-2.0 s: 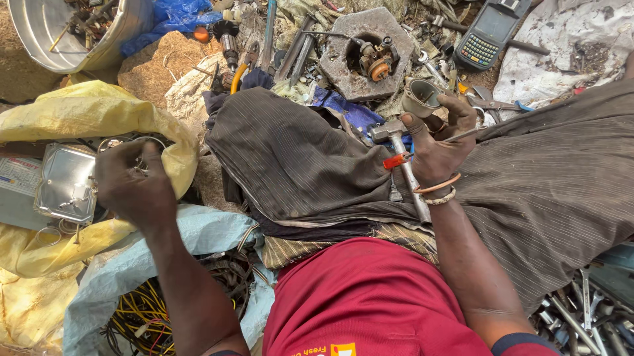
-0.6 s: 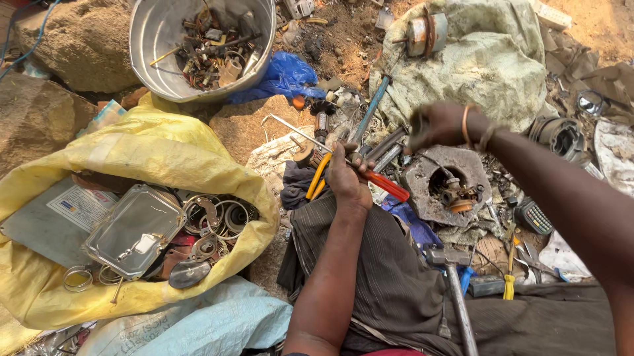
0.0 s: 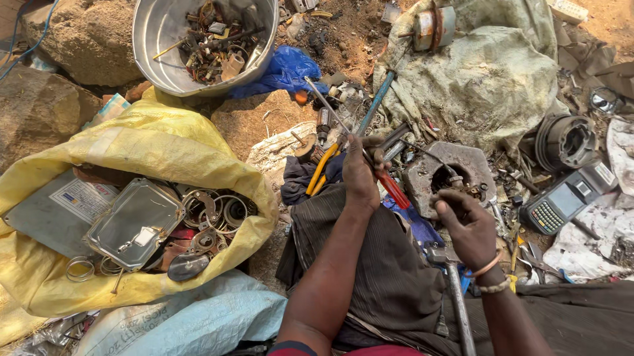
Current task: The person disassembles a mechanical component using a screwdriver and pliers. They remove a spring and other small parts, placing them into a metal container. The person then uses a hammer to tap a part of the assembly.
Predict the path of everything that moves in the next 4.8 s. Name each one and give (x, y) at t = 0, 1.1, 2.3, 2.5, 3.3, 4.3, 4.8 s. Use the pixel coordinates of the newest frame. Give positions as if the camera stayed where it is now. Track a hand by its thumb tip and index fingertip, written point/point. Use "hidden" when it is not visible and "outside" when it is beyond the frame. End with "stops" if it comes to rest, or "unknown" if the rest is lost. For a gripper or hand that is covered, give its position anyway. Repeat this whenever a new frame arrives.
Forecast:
long red-handled screwdriver: (365, 155) (569, 287) (633, 292) stops
mechanical assembly with orange cap: (460, 189) (454, 199) (449, 199) (452, 201) (454, 198) (452, 197) (456, 202)
yellow-handled pliers: (329, 158) (329, 158) (329, 158) (329, 158) hidden (489, 260) outside
left hand: (350, 139)/(381, 144) (440, 221)/(466, 179) (432, 216)/(468, 199) (438, 212)/(475, 204) (331, 145)/(329, 141) (469, 215)/(477, 199) (463, 224)/(474, 186)
right hand: (438, 205)/(439, 193) (524, 306)/(507, 299) (490, 288)/(502, 286) (465, 290)/(476, 288) (462, 282)/(468, 275) (494, 282)/(486, 256) outside

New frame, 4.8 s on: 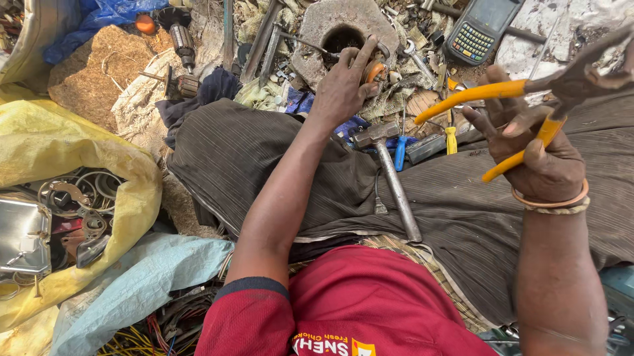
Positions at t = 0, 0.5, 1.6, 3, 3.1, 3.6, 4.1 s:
yellow-handled pliers: (550, 99) (424, 128) (420, 109) (422, 87) (417, 89) (424, 132) (424, 132)
right hand: (527, 153)/(513, 135) (419, 140)/(412, 136) (426, 124)/(420, 134) (456, 109)/(452, 79) (457, 108)/(451, 81) (389, 66)/(379, 83) (384, 67)/(380, 81)

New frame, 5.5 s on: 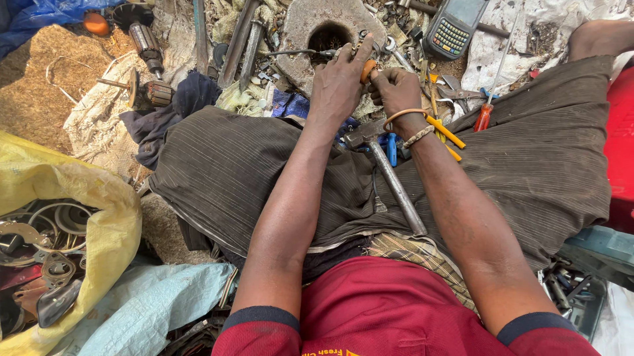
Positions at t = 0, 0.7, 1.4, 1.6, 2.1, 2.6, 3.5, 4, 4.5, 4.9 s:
yellow-handled pliers: (430, 125) (430, 125) (430, 125) (430, 125) (430, 125) (430, 125) (415, 123) (397, 139) (351, 155) (351, 155)
blue-handled screwdriver: (391, 138) (391, 138) (391, 138) (391, 138) (391, 138) (391, 138) (391, 138) (391, 138) (390, 137) (442, 133)
left hand: (352, 77)/(368, 35) (353, 81)/(367, 34) (386, 94)/(378, 85) (382, 103)/(373, 98) (35, 16)/outside (361, 98)/(377, 28) (356, 101)/(375, 48) (355, 94)/(377, 46) (359, 93)/(374, 42) (367, 97)/(370, 40)
right hand: (373, 68)/(371, 78) (373, 69)/(370, 83) (386, 95)/(389, 86) (388, 105)/(400, 83) (390, 127)/(385, 118) (393, 129)/(393, 122) (415, 140)/(410, 122) (401, 152)/(395, 137) (379, 148)/(393, 139) (440, 141)/(433, 142)

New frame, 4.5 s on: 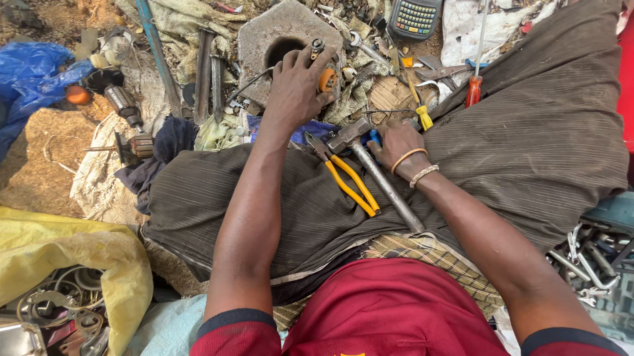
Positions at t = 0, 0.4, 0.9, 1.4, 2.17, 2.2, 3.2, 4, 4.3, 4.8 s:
blue-handled screwdriver: (373, 134) (417, 127) (383, 114) (382, 112) (370, 107) (370, 107) (373, 110) (376, 121) (371, 121) (372, 117)
right hand: (370, 144)/(383, 131) (425, 130)/(419, 131) (376, 116)/(380, 109) (376, 123)/(379, 108) (369, 109)/(362, 116) (368, 109)/(362, 116) (371, 111)/(371, 97) (369, 118)/(370, 109) (368, 119)/(365, 113) (373, 117)/(369, 110)

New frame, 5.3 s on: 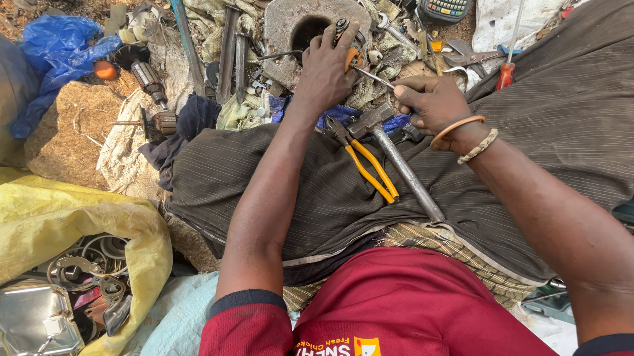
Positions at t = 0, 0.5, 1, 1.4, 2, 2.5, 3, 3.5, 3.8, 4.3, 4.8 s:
blue-handled screwdriver: (398, 90) (396, 92) (398, 74) (395, 77) (401, 83) (438, 92) (450, 98) (447, 98) (448, 98) (447, 97) (449, 91)
left hand: (352, 71)/(354, 22) (350, 71)/(352, 22) (356, 72)/(351, 21) (362, 67)/(354, 19) (356, 70)/(353, 22) (357, 74)/(360, 51) (346, 70)/(351, 63) (348, 71)/(343, 64) (346, 68)/(348, 63) (367, 55)/(368, 44) (367, 128)/(368, 113)
right hand: (398, 91)/(390, 87) (389, 92)/(384, 99) (409, 87)/(401, 73) (402, 77)/(405, 70) (403, 90)/(411, 90) (446, 99)/(457, 88) (459, 105)/(465, 96) (455, 106)/(461, 98) (456, 105)/(463, 96) (455, 104)/(461, 96) (459, 96)/(467, 88)

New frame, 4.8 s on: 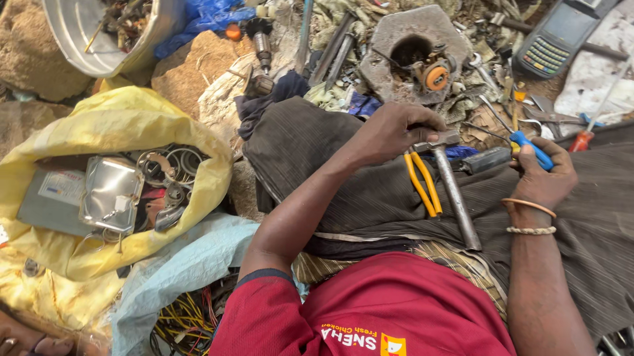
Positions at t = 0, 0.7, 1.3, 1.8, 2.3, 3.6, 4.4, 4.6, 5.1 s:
mechanical assembly with orange cap: (432, 72) (432, 72) (427, 78) (425, 80) (424, 78) (423, 64) (425, 64) (424, 65) (419, 64)
yellow-handled pliers: (414, 161) (414, 161) (414, 161) (414, 161) (414, 161) (456, 122) (457, 110) (455, 110) (461, 139)
blue-handled screwdriver: (517, 137) (516, 136) (503, 128) (482, 132) (449, 144) (453, 153) (453, 153) (453, 153) hidden
left hand: (434, 137)/(439, 125) (380, 43)/(364, 6) (424, 106)/(441, 69) (426, 99)/(438, 76) (426, 96)/(435, 70) (432, 86)/(433, 58) (433, 85)/(434, 56) (434, 87)/(435, 60) (428, 89)/(433, 55)
right hand: (526, 145)/(536, 140) (526, 142)/(533, 140) (519, 140)/(504, 143) (484, 145)/(478, 143) (449, 155)/(457, 147) (453, 134)/(451, 120) (449, 117)/(455, 101) (444, 119)/(455, 102) (446, 149)/(454, 147)

